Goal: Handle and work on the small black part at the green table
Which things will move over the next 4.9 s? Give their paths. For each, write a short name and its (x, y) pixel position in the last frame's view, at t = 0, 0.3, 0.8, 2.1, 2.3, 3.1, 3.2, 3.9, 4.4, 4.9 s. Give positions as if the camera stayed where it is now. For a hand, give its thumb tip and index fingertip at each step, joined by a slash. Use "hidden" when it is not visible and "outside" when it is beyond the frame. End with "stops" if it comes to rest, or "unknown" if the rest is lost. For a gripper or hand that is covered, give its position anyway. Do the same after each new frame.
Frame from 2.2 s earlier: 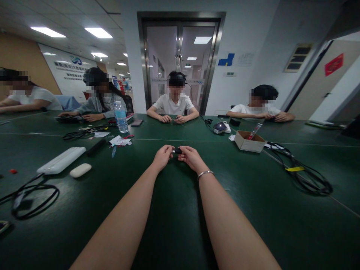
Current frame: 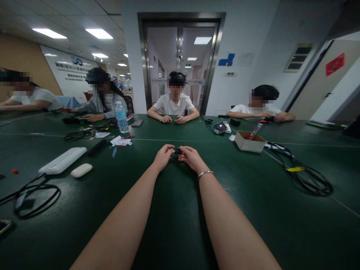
right hand: (179, 147)/(180, 149) (178, 147)/(180, 149) (178, 147)/(180, 149) (179, 147)/(180, 149) (179, 148)/(179, 149) (180, 148)/(180, 149) (179, 148)/(180, 149) (179, 152)/(179, 148) (178, 156)/(178, 148) (178, 151)/(179, 150)

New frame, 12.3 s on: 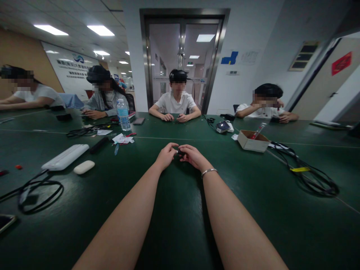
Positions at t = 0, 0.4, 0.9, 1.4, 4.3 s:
left hand: (175, 149)/(178, 147) (176, 148)/(179, 148) (175, 149)/(179, 148) (175, 148)/(180, 148) (125, 185)/(125, 166)
right hand: (180, 150)/(179, 148) (180, 150)/(179, 148) (180, 150)/(179, 148) (180, 150)/(180, 148) (176, 160)/(175, 156)

